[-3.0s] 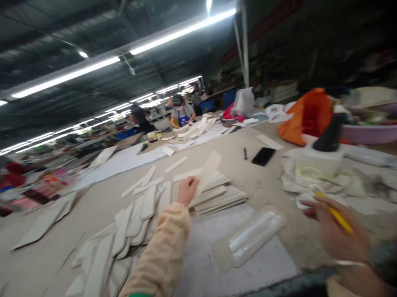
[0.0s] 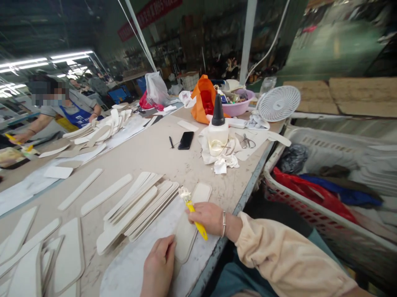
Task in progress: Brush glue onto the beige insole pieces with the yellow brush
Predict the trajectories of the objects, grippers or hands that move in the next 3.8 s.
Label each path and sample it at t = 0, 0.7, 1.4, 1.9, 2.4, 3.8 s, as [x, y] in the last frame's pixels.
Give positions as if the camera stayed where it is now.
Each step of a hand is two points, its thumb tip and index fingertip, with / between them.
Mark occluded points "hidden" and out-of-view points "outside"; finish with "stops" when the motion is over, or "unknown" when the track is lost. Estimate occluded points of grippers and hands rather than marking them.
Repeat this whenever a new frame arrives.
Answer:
yellow glue brush: [195, 215] [208, 192] [212, 190] [217, 186] [218, 190] [213, 194]
large beige insole piece: [192, 223] [192, 223] [192, 221] [181, 234] [197, 250] [200, 256]
narrow cream insole strip: [192, 221] [191, 221] [193, 221] [183, 235] [198, 252] [201, 259]
left hand: [172, 243]/[175, 240] [173, 237]/[173, 230] [186, 238]/[181, 241] [173, 269]/[165, 269] [186, 281]/[191, 264] outside/[205, 287]
right hand: [193, 222]/[191, 224] [209, 197]/[206, 197] [210, 192]/[207, 190] [206, 193]/[211, 189] [204, 196]/[212, 192] [200, 205]/[209, 199]

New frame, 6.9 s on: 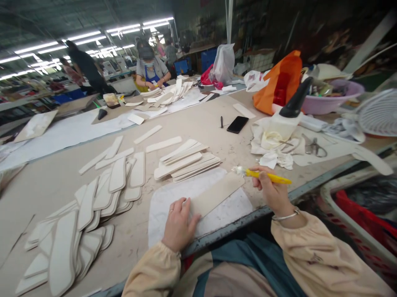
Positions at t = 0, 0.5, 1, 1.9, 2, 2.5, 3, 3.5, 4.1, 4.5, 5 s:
yellow glue brush: [264, 176] [253, 179] [234, 187] [242, 174] [243, 176] [209, 214] [224, 194] [212, 202] [217, 189] [245, 174] [221, 203]
left hand: [196, 215]/[192, 203] [194, 205]/[193, 206] [182, 212]/[186, 205] [186, 226]/[194, 219] stops
right hand: [261, 173]/[251, 171] [251, 175]/[241, 175] [231, 182]/[227, 187] [236, 172]/[236, 175] [236, 176]/[236, 175] [202, 213]/[202, 216] [219, 190]/[220, 198] [210, 197]/[212, 204] [213, 186]/[216, 197] [239, 171]/[238, 174] [215, 204]/[213, 201]

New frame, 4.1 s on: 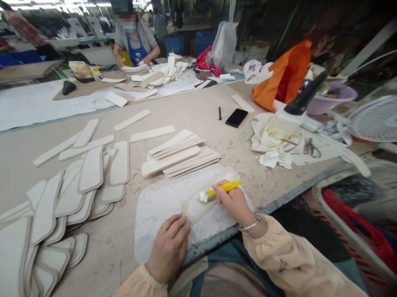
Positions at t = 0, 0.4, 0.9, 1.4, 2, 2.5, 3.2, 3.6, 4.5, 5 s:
yellow glue brush: [220, 190] [251, 174] [226, 208] [215, 225] [215, 213] [217, 201] [275, 176] [278, 173] [275, 173] [273, 172]
left hand: [183, 232]/[192, 223] [184, 232]/[193, 224] [184, 231]/[192, 223] [184, 231]/[193, 224] [184, 232]/[193, 223] [184, 232]/[193, 224] [159, 167]/[159, 166] [161, 148]/[156, 148] [161, 148]/[157, 146] [155, 145]/[151, 143]
right hand: [216, 186]/[218, 198] [246, 171]/[243, 173] [220, 209]/[218, 205] [209, 224]/[206, 224] [210, 212]/[208, 210] [211, 198]/[209, 204] [270, 171]/[262, 174] [274, 168]/[265, 172] [272, 168]/[263, 173] [271, 167]/[262, 171]

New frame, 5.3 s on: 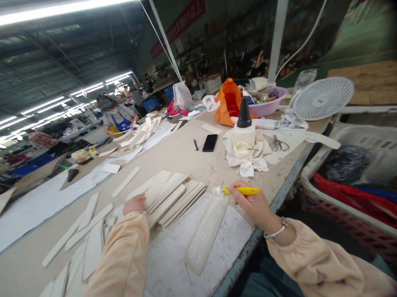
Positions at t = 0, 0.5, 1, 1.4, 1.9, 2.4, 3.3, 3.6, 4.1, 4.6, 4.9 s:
yellow glue brush: [238, 191] [236, 190] [239, 185] [232, 196] [227, 200] [228, 200] [231, 194] [231, 194] [230, 195] [217, 215] [221, 211]
narrow cream insole strip: [154, 188] [155, 189] [163, 200] [208, 224] [206, 227] [205, 228] [206, 231] stops
left hand: [147, 200]/[143, 198] [148, 202]/[144, 202] [145, 215]/[144, 216] [188, 243]/[189, 246] [174, 269]/[177, 265] [186, 282]/[193, 267] [186, 277]/[194, 265] stops
right hand: [232, 188]/[230, 193] [231, 188]/[230, 193] [233, 187]/[231, 185] [219, 204]/[230, 197] [217, 207]/[226, 202] [217, 207]/[225, 202] [222, 199]/[227, 197] [225, 199]/[227, 198] [226, 199]/[227, 198] [215, 221]/[215, 221] [217, 218]/[217, 216]

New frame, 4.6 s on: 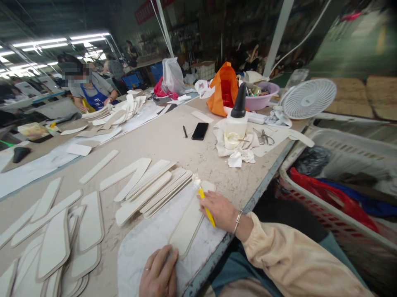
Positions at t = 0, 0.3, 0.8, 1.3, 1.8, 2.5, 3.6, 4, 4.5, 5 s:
yellow glue brush: [204, 202] [208, 198] [211, 194] [211, 194] [211, 194] [220, 185] [239, 181] [248, 176] [242, 176] [240, 176]
large beige insole piece: [192, 220] [192, 220] [192, 220] [192, 220] [192, 220] [197, 220] [228, 233] [251, 240] [239, 230] [236, 236]
narrow cream insole strip: [192, 219] [192, 219] [191, 218] [191, 219] [191, 218] [194, 219] [213, 228] [233, 232] [227, 224] [225, 230]
left hand: [170, 263]/[178, 252] [170, 263]/[178, 251] [172, 260]/[179, 248] [178, 244]/[172, 235] [178, 244]/[172, 234] [177, 243]/[168, 232] [213, 227]/[207, 218] [229, 246]/[233, 245] [230, 261]/[227, 252] [228, 267]/[226, 257]
right hand: [202, 208]/[202, 208] [204, 205]/[204, 203] [208, 200]/[207, 200] [208, 200]/[207, 200] [208, 200]/[207, 200] [213, 191]/[215, 187] [230, 185]/[235, 183] [235, 180]/[243, 179] [230, 179]/[238, 177] [227, 182]/[235, 179]

